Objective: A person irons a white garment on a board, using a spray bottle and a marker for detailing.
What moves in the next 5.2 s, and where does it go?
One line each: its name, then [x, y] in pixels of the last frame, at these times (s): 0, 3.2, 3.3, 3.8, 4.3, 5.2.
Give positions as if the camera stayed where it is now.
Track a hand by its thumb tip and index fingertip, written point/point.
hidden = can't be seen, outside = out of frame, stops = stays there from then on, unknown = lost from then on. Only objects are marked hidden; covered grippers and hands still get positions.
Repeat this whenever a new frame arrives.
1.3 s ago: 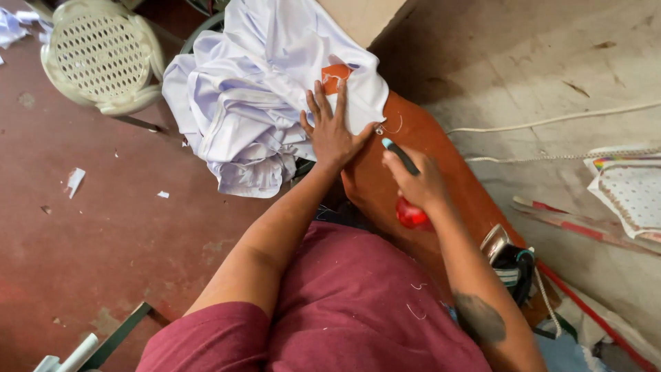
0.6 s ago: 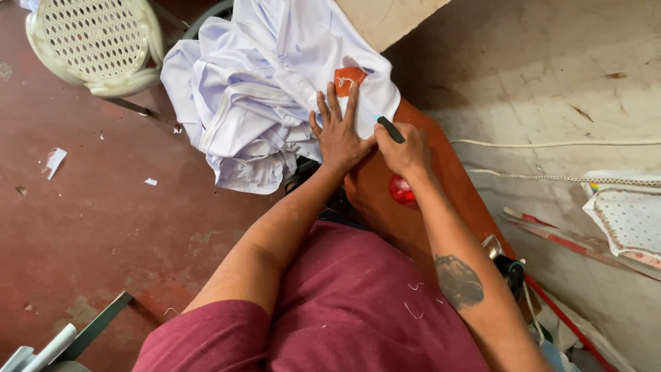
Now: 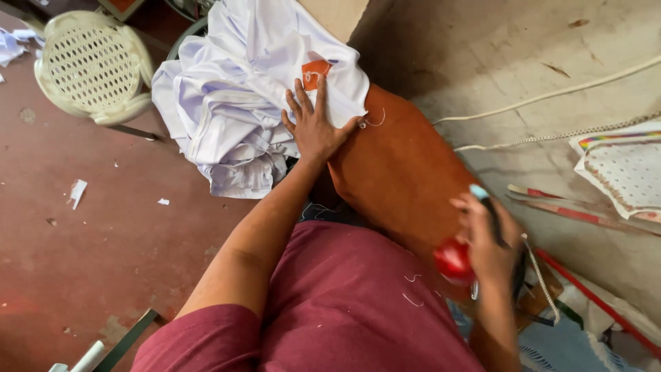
clothes iron with black handle: [515, 275] hidden hidden [420, 200] [376, 141] [348, 119]
left hand: [362, 120]/[322, 77] [349, 110]/[326, 93] [349, 111]/[326, 94] [350, 111]/[330, 93] [334, 106]/[326, 88] [263, 152]/[260, 139]

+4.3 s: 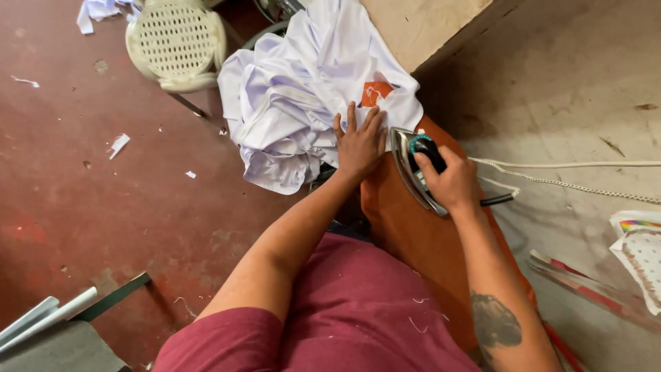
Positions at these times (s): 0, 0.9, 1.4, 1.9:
clothes iron with black handle: [420, 170] [410, 142] [401, 137] [406, 134]
left hand: [384, 129]/[382, 111] [310, 153]/[310, 140] unknown
right hand: [421, 155]/[437, 165] [400, 113]/[417, 123] [389, 102]/[410, 113] [392, 97]/[411, 108]

